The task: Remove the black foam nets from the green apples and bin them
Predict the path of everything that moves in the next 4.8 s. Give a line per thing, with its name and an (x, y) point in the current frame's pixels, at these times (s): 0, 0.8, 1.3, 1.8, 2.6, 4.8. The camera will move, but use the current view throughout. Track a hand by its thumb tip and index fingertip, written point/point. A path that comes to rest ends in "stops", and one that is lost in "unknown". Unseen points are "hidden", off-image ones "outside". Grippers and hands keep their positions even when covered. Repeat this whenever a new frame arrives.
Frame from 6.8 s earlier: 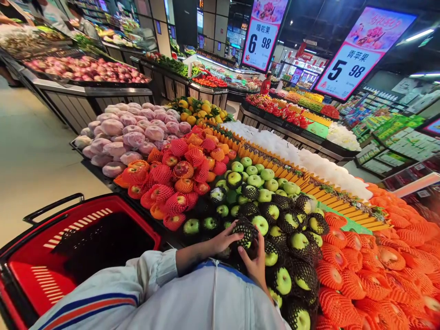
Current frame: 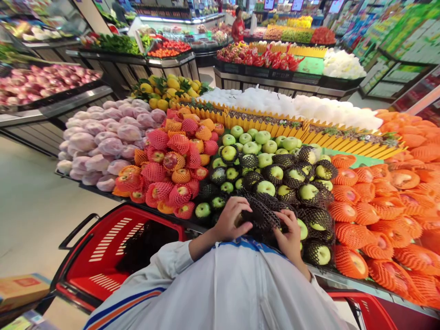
bunch of black foam nets: (260, 215) (261, 217) (245, 202) stops
black foam net: hidden (286, 216) (267, 208) (265, 209) (264, 209) (268, 213)
green apple in black net: hidden hidden hidden (247, 162) (228, 182) (234, 188)
left hand: (252, 222)/(252, 210) (264, 228)/(264, 228) (259, 160)/(245, 154) (254, 170)/(245, 149) (229, 193)/(231, 174) (247, 185)/(260, 175)

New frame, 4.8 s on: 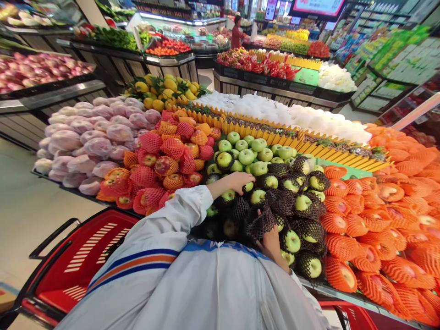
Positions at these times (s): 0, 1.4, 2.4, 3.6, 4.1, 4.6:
black foam net: (262, 224) (268, 229) (270, 230) hidden (272, 228) (274, 225)
green apple in black net: (228, 195) (208, 193) (206, 197) hidden hidden hidden
green apple in black net: (247, 184) (228, 195) stops
green apple: hidden hidden hidden (242, 176) (235, 166) (223, 165)
left hand: (242, 193)/(255, 183) (211, 202)/(209, 184) (209, 191)/(209, 180) (244, 183)/(246, 172) (244, 158)/(242, 155) (214, 157)/(232, 160)
right hand: (254, 232)/(260, 213) (259, 232)/(271, 213) (259, 232)/(271, 213) unknown

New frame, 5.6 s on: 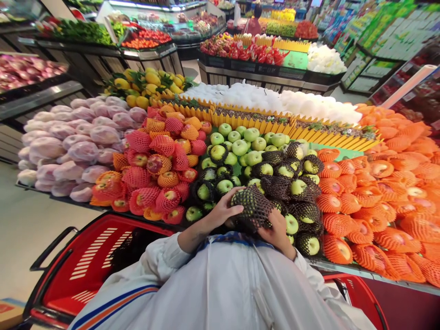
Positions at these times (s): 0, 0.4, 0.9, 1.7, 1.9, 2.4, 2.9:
black foam net: (255, 209) (253, 210) (254, 209) (237, 171) (236, 171) (231, 168) (231, 168)
green apple: (246, 205) (250, 207) (251, 208) (240, 168) (239, 167) stops
left hand: (244, 208)/(246, 190) (251, 221)/(247, 189) (255, 223)/(250, 187) (238, 181)/(243, 163) (239, 180)/(243, 163) (260, 188)/(251, 187) (273, 209)/(260, 208)
right hand: (258, 220)/(256, 211) (242, 228)/(259, 200) (246, 224)/(259, 199) (264, 221)/(285, 204) (253, 229)/(253, 214) (265, 218)/(264, 218) (272, 217)/(271, 216)

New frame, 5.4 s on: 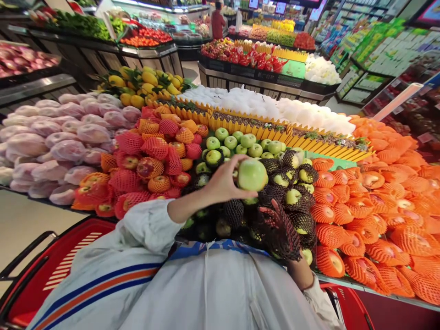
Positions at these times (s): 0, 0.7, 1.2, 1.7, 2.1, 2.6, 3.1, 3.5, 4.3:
black foam net: hidden (266, 241) (265, 240) (253, 225) (258, 220) (261, 220) (259, 224) (256, 226) hidden
large green apple: (252, 175) (251, 236) (249, 233) (238, 215) (243, 216) (252, 219) (249, 225) (248, 227) (236, 153)
left hand: (257, 195)/(249, 160) (245, 258)/(263, 224) (245, 262)/(264, 214) (235, 238)/(243, 194) (242, 239)/(246, 198) (246, 249)/(252, 202) (248, 249)/(251, 209) (243, 246)/(258, 210) (239, 162)/(239, 142)

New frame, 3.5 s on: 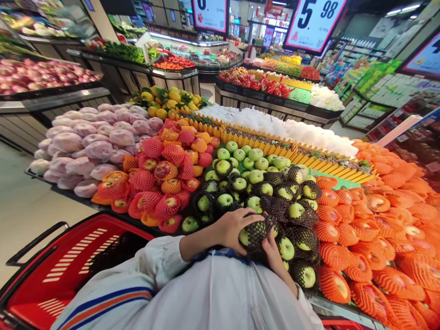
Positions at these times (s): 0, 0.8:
large green apple: (252, 235) (244, 165)
left hand: (246, 253)/(263, 218) (246, 174)/(247, 156)
right hand: (261, 238)/(264, 217) (299, 242)/(304, 222)

